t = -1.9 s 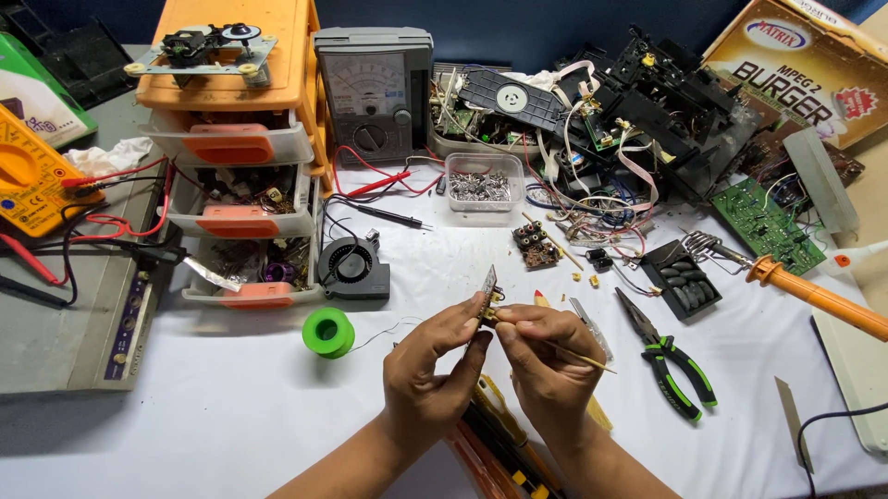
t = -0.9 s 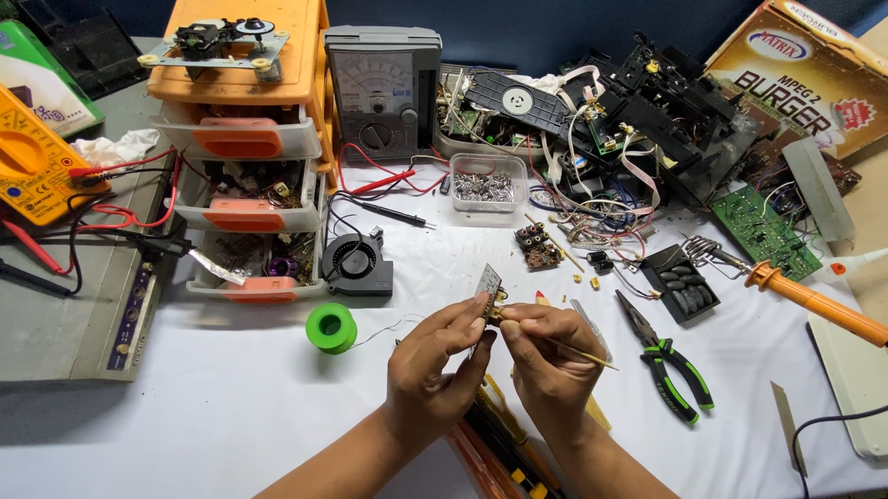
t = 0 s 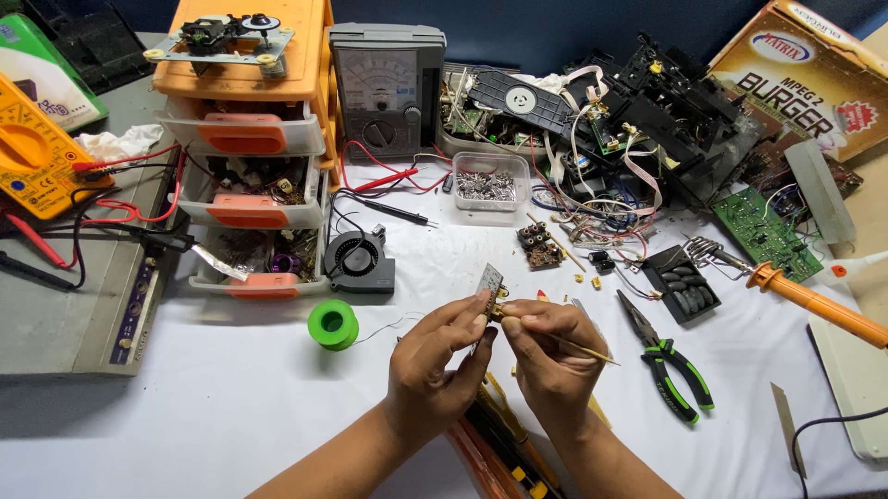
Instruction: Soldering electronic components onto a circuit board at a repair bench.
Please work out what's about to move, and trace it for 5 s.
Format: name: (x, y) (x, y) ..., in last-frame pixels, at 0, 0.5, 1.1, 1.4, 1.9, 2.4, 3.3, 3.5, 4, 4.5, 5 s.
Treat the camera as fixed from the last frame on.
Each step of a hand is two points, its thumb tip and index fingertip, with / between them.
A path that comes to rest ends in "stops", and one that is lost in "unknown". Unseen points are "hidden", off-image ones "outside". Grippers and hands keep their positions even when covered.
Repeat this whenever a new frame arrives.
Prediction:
small green and brown circuit board: (488, 294) (487, 294) (481, 286) (484, 289) (496, 299) (493, 300) (464, 291) (443, 266) (472, 282) (474, 253) (471, 255)
thin wooden stick: (565, 341) (563, 341) (566, 331) (567, 330) (563, 335) (559, 338) (667, 285) (608, 321) (503, 386) stops
left hand: (490, 336)/(481, 333) (488, 337)/(480, 334) (488, 337)/(488, 329) (492, 334)/(485, 327) (487, 323)/(477, 315) (484, 324)/(472, 283) (444, 284)/(438, 266) (425, 269)/(418, 254) (486, 314)/(496, 318) (469, 293)/(474, 268) (464, 302)/(473, 267)
right hand: (509, 325)/(526, 328) (509, 326)/(528, 330) (522, 322)/(538, 323) (525, 320)/(542, 323) (513, 323)/(532, 324) (508, 323)/(527, 324) (616, 278)/(593, 257) (562, 333)/(545, 304) (527, 296)/(511, 272) (493, 282)/(498, 241) (492, 287)/(490, 248)

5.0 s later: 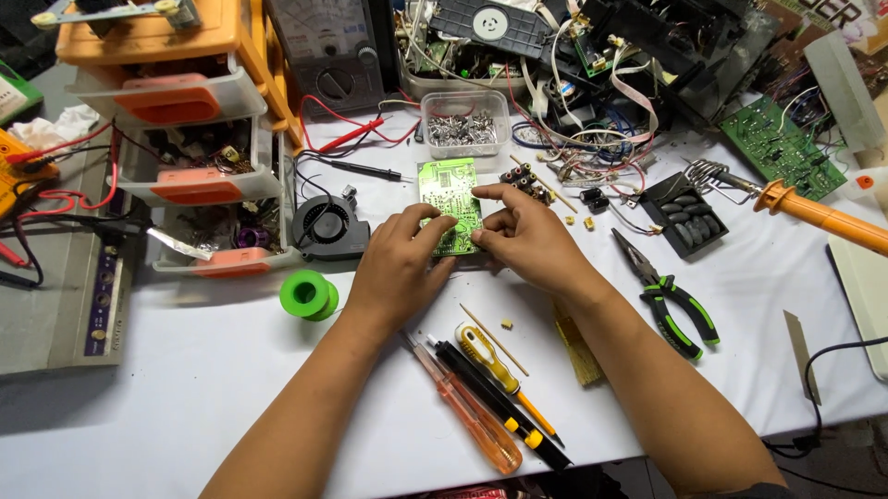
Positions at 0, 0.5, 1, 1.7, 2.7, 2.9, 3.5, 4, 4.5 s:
orange soldering iron: (805, 211) (805, 211) (805, 211) (820, 213) (766, 222) (751, 225) (613, 267) (605, 270) (597, 278)
thin solder wire: (432, 277) (432, 277) (432, 277) (451, 270) (443, 213) (449, 214) (447, 227) (455, 213) (462, 222)
left hand: (448, 258)/(452, 219) (450, 255)/(451, 224) (420, 280)/(420, 263) (420, 275)/(418, 277) (432, 231)/(432, 231) (433, 233)/(433, 232) (439, 245)/(437, 241) stops
right hand: (475, 239)/(470, 197) (476, 237)/(471, 206) (542, 231)/(537, 235) (834, 214)/(842, 205) (881, 240)/(838, 273) (723, 226)/(753, 218) (596, 262)/(602, 260) (591, 265)/(595, 265) (580, 272)/(589, 270)

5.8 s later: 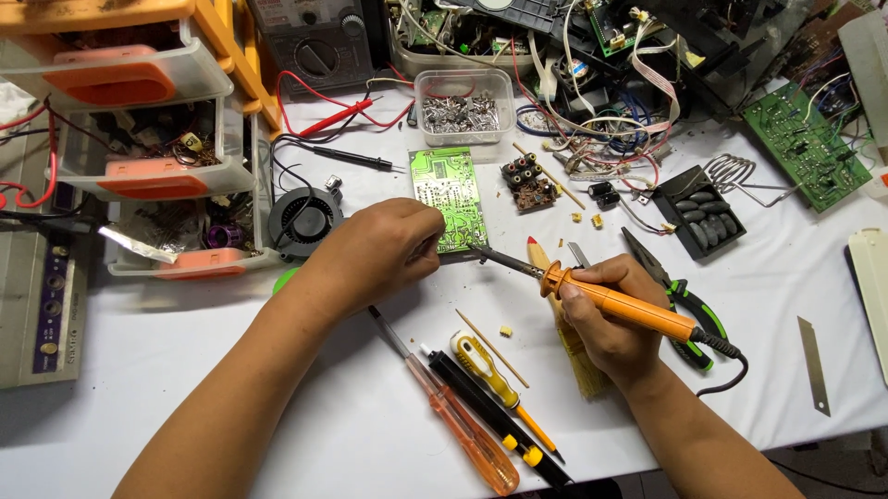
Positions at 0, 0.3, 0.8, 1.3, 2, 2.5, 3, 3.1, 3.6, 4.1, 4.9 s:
right hand: (574, 282)/(580, 276) (576, 282)/(581, 276) (574, 281)/(579, 275) (570, 282)/(576, 277) (572, 281)/(577, 276) (571, 283)/(577, 277) (570, 281)/(578, 276) (571, 282)/(579, 276) (576, 277)/(583, 276) (565, 293)/(578, 284) (554, 294)/(569, 287)

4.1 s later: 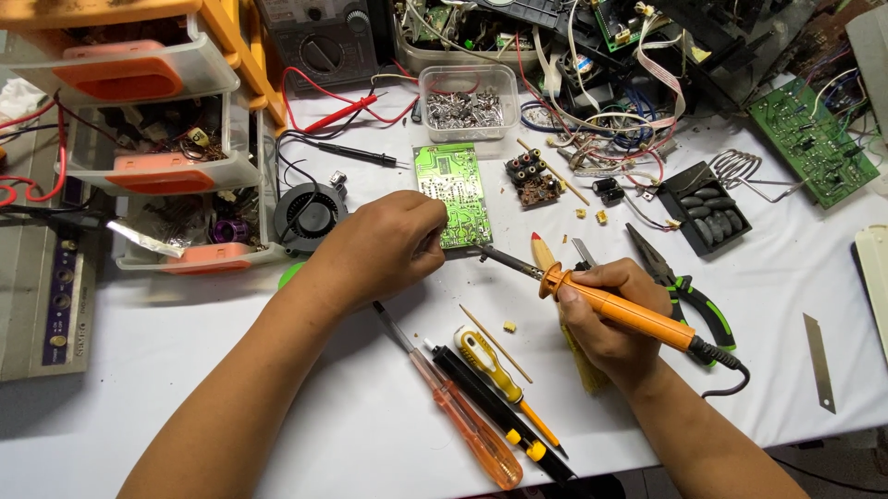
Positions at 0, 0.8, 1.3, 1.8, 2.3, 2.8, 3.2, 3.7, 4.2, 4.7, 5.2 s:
small green and brown circuit board: (452, 195) (452, 195) (452, 195) (452, 195) (452, 195) (452, 195) (452, 195) (452, 195) (457, 188) (449, 172) (450, 174)
orange soldering iron: (590, 297) (583, 301) (583, 301) (584, 301) (583, 301) (589, 299) (590, 300) (625, 286) (653, 282) (663, 278) (660, 282)
left hand: (439, 237)/(436, 235) (440, 239)/(441, 235) (441, 241)/(440, 238) (441, 241)/(440, 237) (441, 238)/(439, 237) (440, 237)/(440, 234) (439, 235)/(439, 232) (415, 227)/(429, 208) (440, 220)/(441, 232) (436, 193)/(442, 190) (447, 214)/(451, 198)
right hand: (569, 289)/(582, 279) (559, 290)/(573, 283) (559, 290)/(573, 280) (558, 290)/(573, 282) (558, 289)/(572, 279) (564, 288)/(579, 278) (564, 290)/(581, 280) (608, 269)/(618, 271) (632, 261)/(635, 266) (644, 264)/(650, 263) (641, 269)/(647, 271)

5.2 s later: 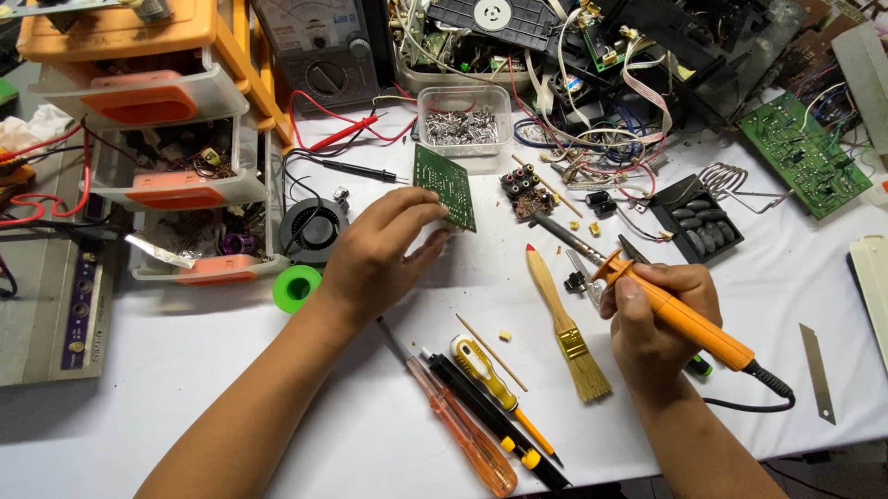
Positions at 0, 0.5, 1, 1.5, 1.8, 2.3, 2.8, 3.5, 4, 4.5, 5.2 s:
small green and brown circuit board: (444, 189) (460, 210) (467, 221) stops
orange soldering iron: (648, 291) (638, 287) (629, 284) (622, 282) (619, 283) (617, 282) (616, 281) (615, 281) stops
left hand: (441, 226)/(445, 211) (451, 251)/(451, 249) (453, 261)/(451, 255) (457, 265)/(453, 263) (457, 263)/(453, 264) (454, 264)/(453, 262) stops
right hand: (628, 279)/(636, 281) (617, 279)/(621, 273) (608, 279)/(606, 271) (601, 276)/(602, 270) (600, 278)/(601, 270) (601, 277)/(601, 270) (600, 279)/(604, 271) (598, 281)/(599, 271) stops

